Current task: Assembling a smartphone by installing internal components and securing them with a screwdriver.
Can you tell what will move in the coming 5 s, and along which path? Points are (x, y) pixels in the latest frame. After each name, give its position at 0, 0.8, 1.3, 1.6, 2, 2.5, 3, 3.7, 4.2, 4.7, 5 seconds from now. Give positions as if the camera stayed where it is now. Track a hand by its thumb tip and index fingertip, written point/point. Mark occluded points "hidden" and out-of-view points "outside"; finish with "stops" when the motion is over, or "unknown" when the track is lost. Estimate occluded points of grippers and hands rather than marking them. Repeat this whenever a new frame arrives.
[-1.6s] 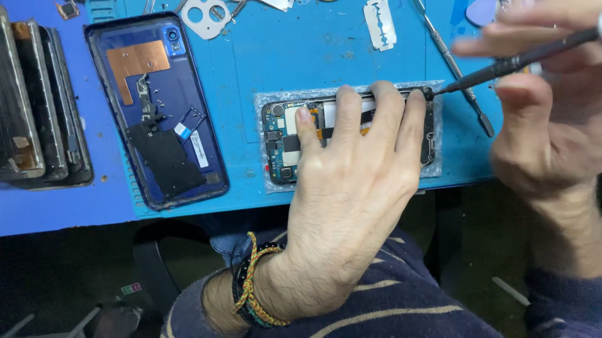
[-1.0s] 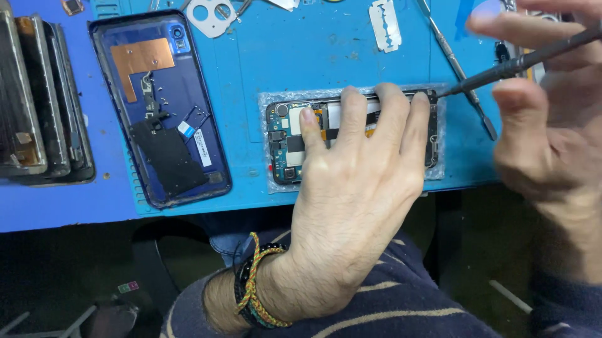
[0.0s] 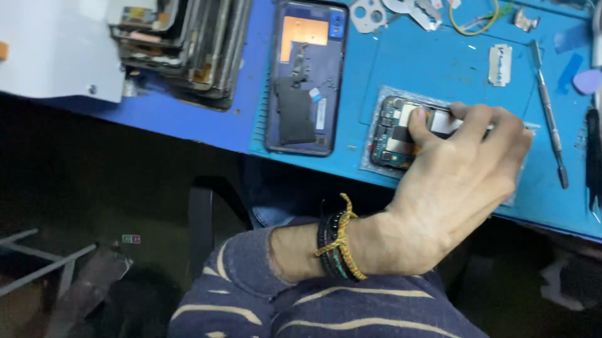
precision screwdriver with silver cap: (496, 97) (330, 41) (324, 66) (453, 34) outside (581, 220) (559, 224) (529, 231) outside outside outside
left hand: (491, 166)/(501, 127) (482, 168)/(493, 129) (497, 176)/(530, 116) (491, 172)/(536, 121) (505, 195)/(540, 124) (504, 200)/(526, 119) (499, 197)/(522, 115) (495, 197)/(519, 116) (495, 197)/(517, 116) (497, 198)/(520, 119) (496, 198)/(522, 121)
right hand: (589, 82)/(576, 73) (339, 54)/(308, 37) (339, 40)/(312, 13) (453, 31)/outside outside (564, 180)/(593, 175) (538, 187)/(560, 180) (532, 200)/(534, 185) (554, 205)/(578, 165) outside outside

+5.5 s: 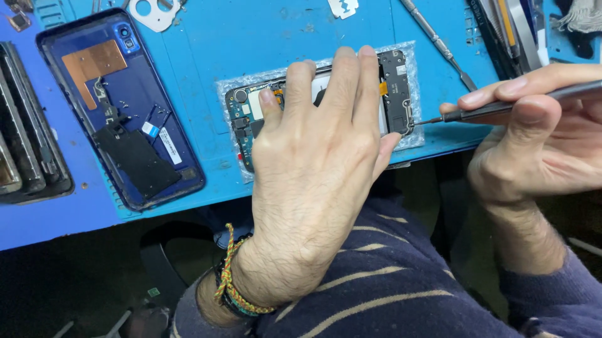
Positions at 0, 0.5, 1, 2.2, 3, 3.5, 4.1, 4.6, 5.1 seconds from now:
precision screwdriver with silver cap: (515, 103) (489, 116) (501, 120) (496, 111) outside (121, 62) (141, 56) (568, 108) (454, 160)
left hand: (389, 148)/(358, 52) (387, 145)/(354, 50) (386, 146)/(353, 52) (386, 146)/(352, 52) (357, 127)/(349, 109) (351, 121)/(344, 105) (360, 114)/(347, 94) (379, 133)/(347, 62) (384, 147)/(363, 53)
right hand: (535, 111)/(514, 89) (481, 130)/(487, 111) (453, 137)/(517, 87) (450, 119)/(485, 91) (247, 0)/outside (140, 60)/(88, 78) (137, 35)/(95, 33) (502, 69)/(508, 57) (410, 131)/(418, 117)

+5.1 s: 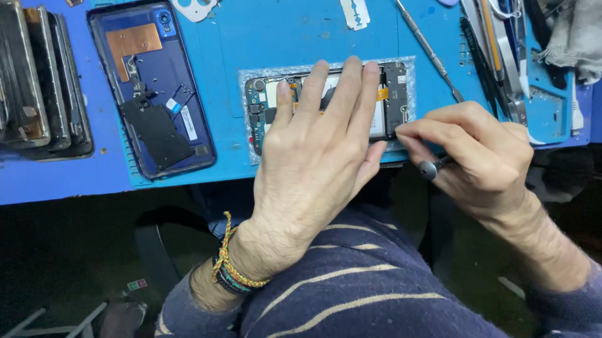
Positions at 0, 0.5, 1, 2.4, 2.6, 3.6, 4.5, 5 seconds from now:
precision screwdriver with silver cap: (437, 165) (427, 166) (430, 169) (483, 110) (481, 111) (480, 121) (502, 109) (550, 119)
left hand: (378, 150)/(367, 64) (378, 148)/(365, 62) (379, 148)/(364, 63) (381, 149)/(362, 65) (380, 149)/(363, 66) (366, 123)/(360, 67) (380, 140)/(376, 148) (410, 112)/(406, 112)
right hand: (402, 137)/(409, 125) (395, 141)/(398, 126) (398, 145)/(396, 126) (487, 115)/(480, 103) (481, 118)/(481, 104) (492, 121)/(481, 109) (553, 104)/(521, 94) outside/(549, 114)

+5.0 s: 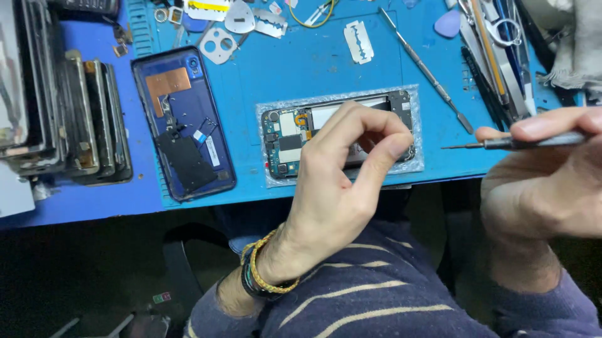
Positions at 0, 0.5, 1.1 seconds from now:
precision screwdriver with silver cap: (536, 142) (528, 127) (526, 122)
left hand: (399, 140)/(399, 140) (393, 135)/(409, 146) (395, 134)/(412, 146)
right hand: (598, 154)/(538, 137) outside/(558, 111) (601, 140)/(559, 107)

